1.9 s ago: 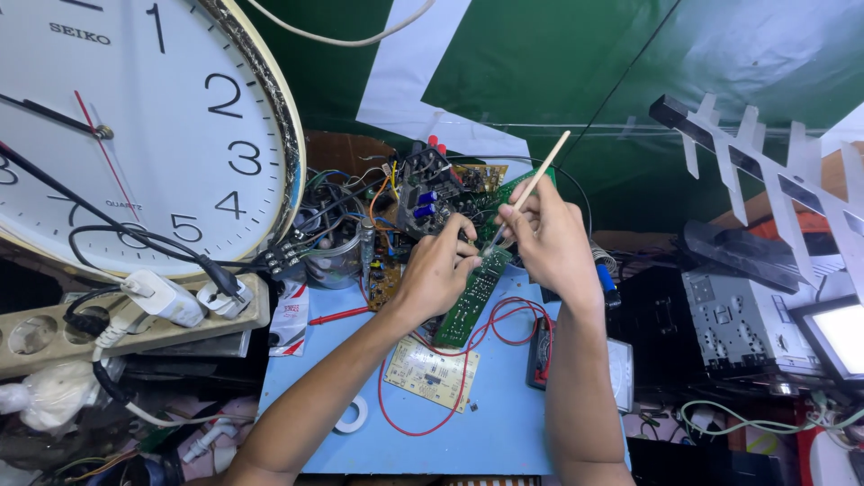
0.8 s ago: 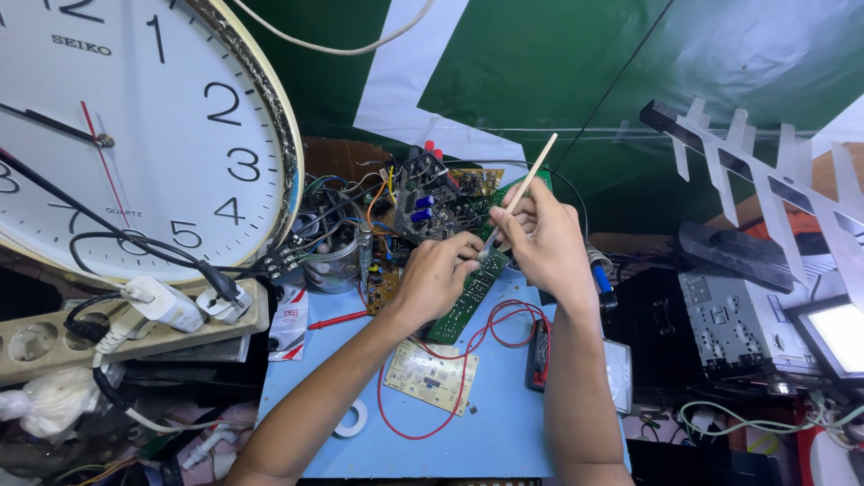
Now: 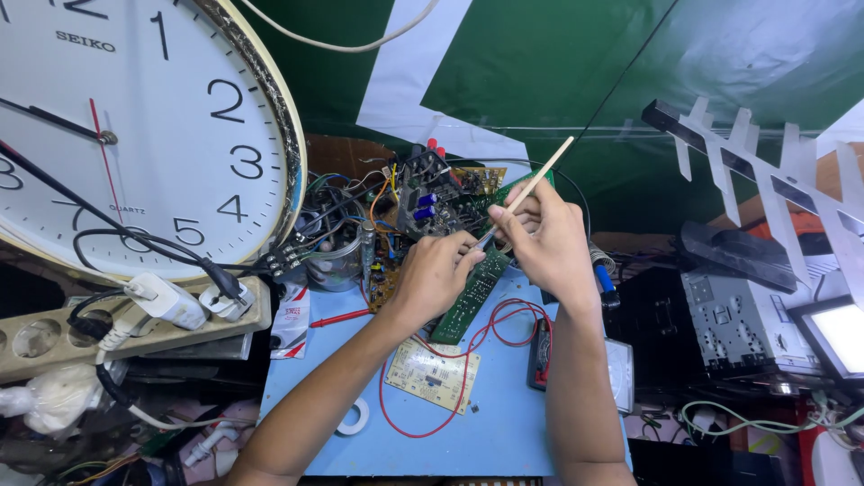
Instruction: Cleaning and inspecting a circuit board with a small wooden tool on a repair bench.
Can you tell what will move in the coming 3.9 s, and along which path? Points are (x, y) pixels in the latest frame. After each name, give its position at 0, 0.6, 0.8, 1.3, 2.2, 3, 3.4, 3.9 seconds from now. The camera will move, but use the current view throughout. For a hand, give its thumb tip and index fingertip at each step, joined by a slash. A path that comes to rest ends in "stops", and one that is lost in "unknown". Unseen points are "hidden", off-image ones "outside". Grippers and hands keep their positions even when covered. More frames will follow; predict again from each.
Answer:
small wooden-handled brush: (524, 194) (538, 187) (543, 186) (540, 186) (554, 180) (564, 174) (505, 214) (509, 204)
left hand: (479, 253)/(477, 251) (483, 247)/(483, 238) (478, 246)/(483, 243) (483, 259)/(485, 235) (478, 256)/(479, 223) (487, 263)/(491, 222) (470, 262)/(474, 246) (461, 286)/(470, 254)
right hand: (494, 207)/(506, 204) (500, 193)/(523, 195) (502, 189)/(528, 194) (503, 189)/(527, 190) (518, 183)/(534, 180) (533, 173)/(538, 179) (487, 232)/(488, 229) (492, 218)/(488, 213)

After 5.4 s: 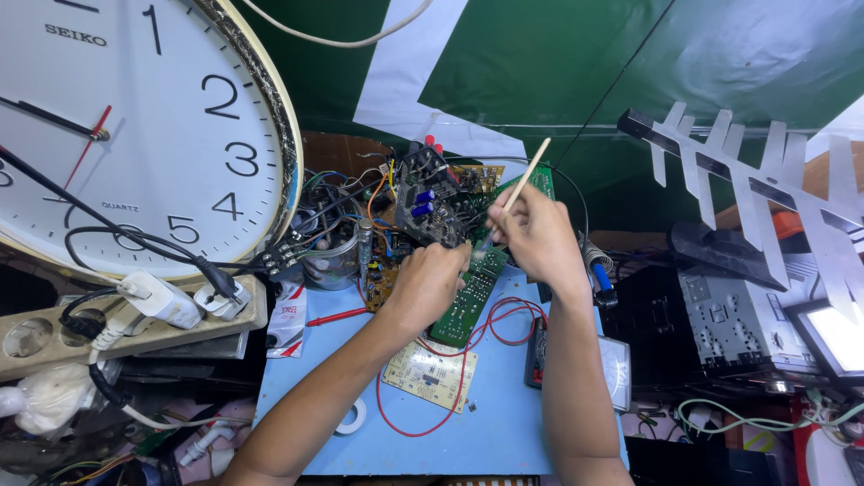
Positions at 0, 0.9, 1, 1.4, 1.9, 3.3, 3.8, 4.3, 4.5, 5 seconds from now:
small wooden-handled brush: (513, 197) (505, 202) (508, 199) (512, 194) (516, 199) (579, 179) (597, 175) (588, 177) (581, 179) (556, 189)
left hand: (461, 283)/(463, 269) (461, 282)/(462, 265) (460, 285)/(464, 261) (458, 284)/(463, 248) (458, 284)/(464, 254) stops
right hand: (492, 209)/(493, 207) (485, 215)/(487, 211) (485, 213)/(487, 209) (490, 205)/(492, 205) (494, 210)/(495, 206) (559, 181)/(549, 185) (577, 172)/(570, 175) (569, 175)/(563, 180) (563, 179)/(554, 181) (542, 188)/(533, 194)

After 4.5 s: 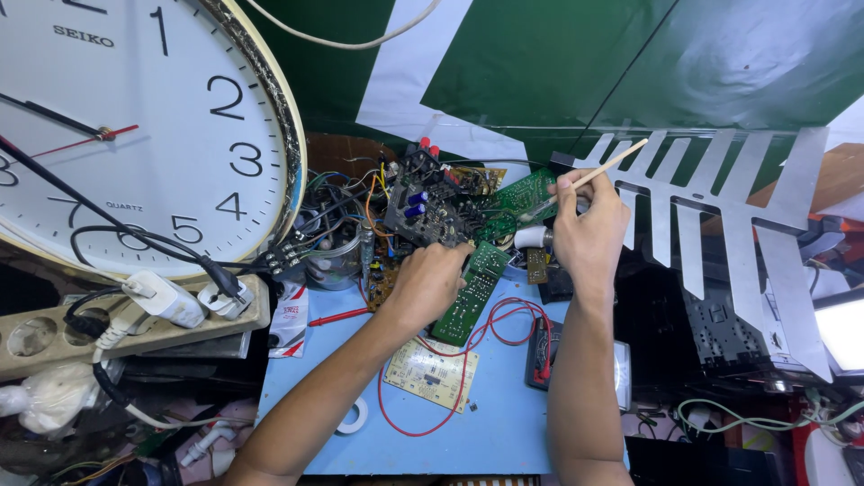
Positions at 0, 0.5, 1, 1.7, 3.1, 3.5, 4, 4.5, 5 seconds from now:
small wooden-handled brush: (583, 180) (558, 189) (555, 193) (596, 187) (727, 186) (724, 182) (705, 178) (694, 175) (686, 174)
long green circuit board with ribbon cable: (471, 293) (472, 293) (471, 292) (493, 297) stops
silver fishbone TV antenna: (710, 205) (710, 205) (710, 205) (739, 210) (842, 192) (830, 182) (816, 178) (822, 175) (827, 171)
left hand: (459, 284)/(468, 256) (461, 284)/(468, 256) (465, 286)/(468, 254) (537, 192)/(543, 160) (667, 143)/(662, 122) (660, 136)/(670, 100) (647, 131)/(652, 98) (664, 122)/(678, 91) (698, 110)/(690, 85)
right hand: (565, 179)/(557, 182) (544, 189)/(536, 194) (537, 194)/(530, 200) (575, 184)/(565, 189) (700, 164)/(683, 164) (694, 162)/(681, 163) (682, 162)/(671, 165) (677, 159)/(662, 165) (668, 158)/(654, 164)

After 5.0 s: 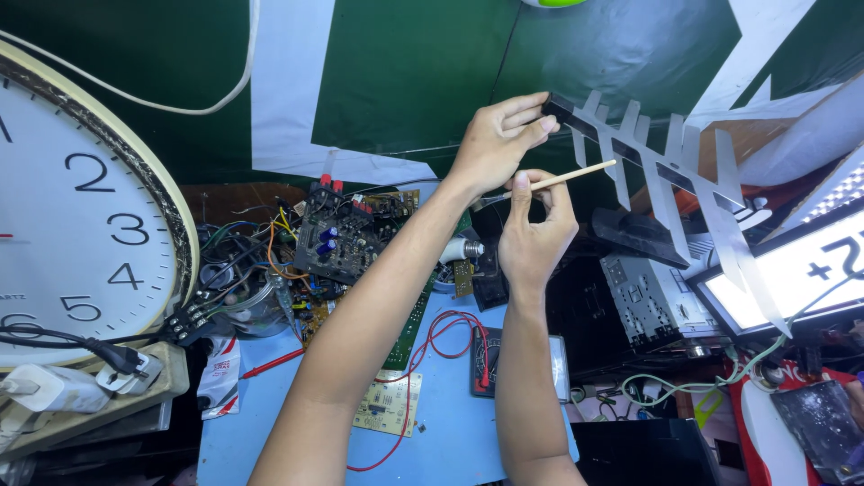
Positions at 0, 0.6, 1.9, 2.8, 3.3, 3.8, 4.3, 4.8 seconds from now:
small wooden-handled brush: (544, 184) (540, 182) (425, 223) (448, 200) (444, 206) (432, 211) (406, 224) (426, 215)
long green circuit board with ribbon cable: (408, 321) (408, 321) (396, 323) (388, 317) (374, 308) (354, 285) (363, 272) (376, 255)
silver fishbone TV antenna: (656, 166) (651, 170) (622, 176) stops
left hand: (553, 120)/(548, 97) (538, 133)/(537, 98) (394, 287)/(399, 258) (399, 283)/(396, 269) (386, 270)/(381, 256) (355, 245)/(341, 234) (350, 239)/(337, 234) (350, 249)/(357, 238)
right hand: (524, 172)/(517, 178) (519, 171)/(513, 175) (410, 235)/(410, 230) (425, 199)/(430, 202) (424, 204)/(424, 205) (413, 217)/(415, 212) (384, 226)/(396, 224) (403, 210)/(418, 211)

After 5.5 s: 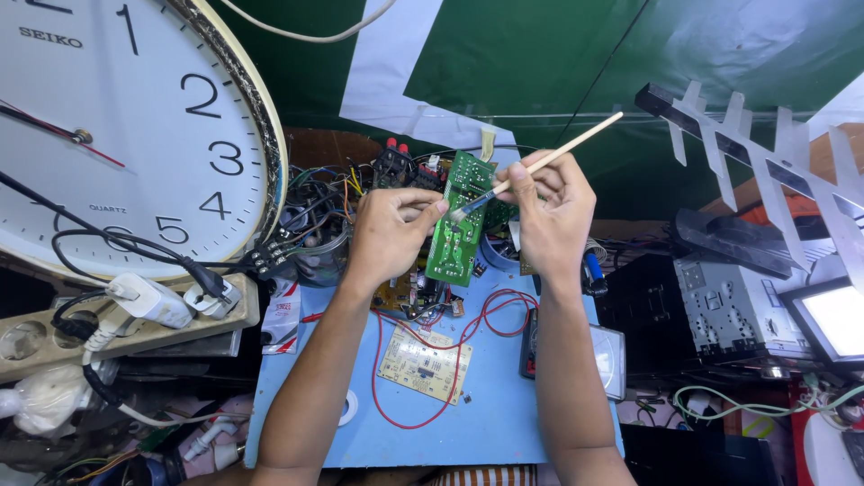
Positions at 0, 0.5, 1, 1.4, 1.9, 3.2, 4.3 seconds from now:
small wooden-handled brush: (537, 165) (553, 163) (558, 159) (539, 166) (542, 164) (540, 162) (523, 164)
right hand: (514, 163)/(519, 160) (528, 157)/(530, 158) (536, 155)/(532, 153) (517, 168)/(514, 168) (520, 161)/(521, 157) (523, 156)/(526, 152) (504, 162)/(511, 158)

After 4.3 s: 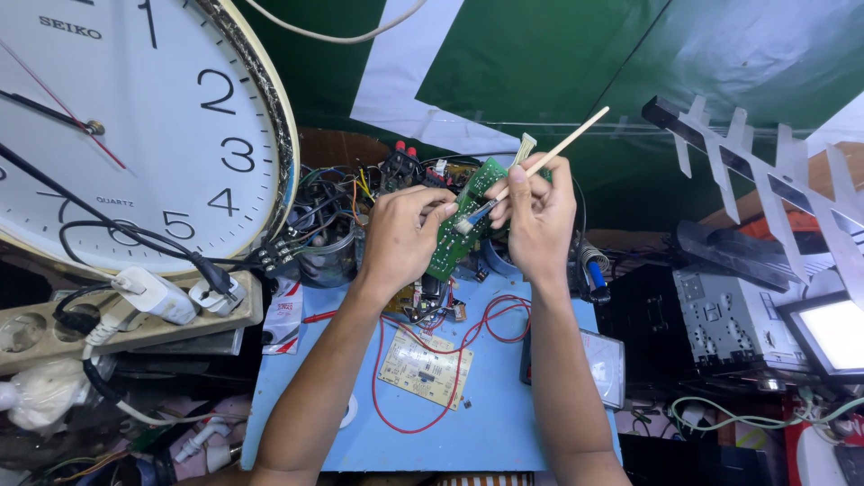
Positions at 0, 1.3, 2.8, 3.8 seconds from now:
small wooden-handled brush: (533, 169) (564, 160) (522, 184) (500, 189)
long green circuit board with ribbon cable: (466, 219) (468, 210) (460, 195) (468, 207)
left hand: (448, 204)/(457, 202) (443, 195)/(450, 192) (433, 184)/(439, 181) (445, 194)/(448, 190)
right hand: (515, 166)/(521, 163) (531, 166)/(546, 148) (490, 205)/(503, 187) (463, 218)/(473, 198)

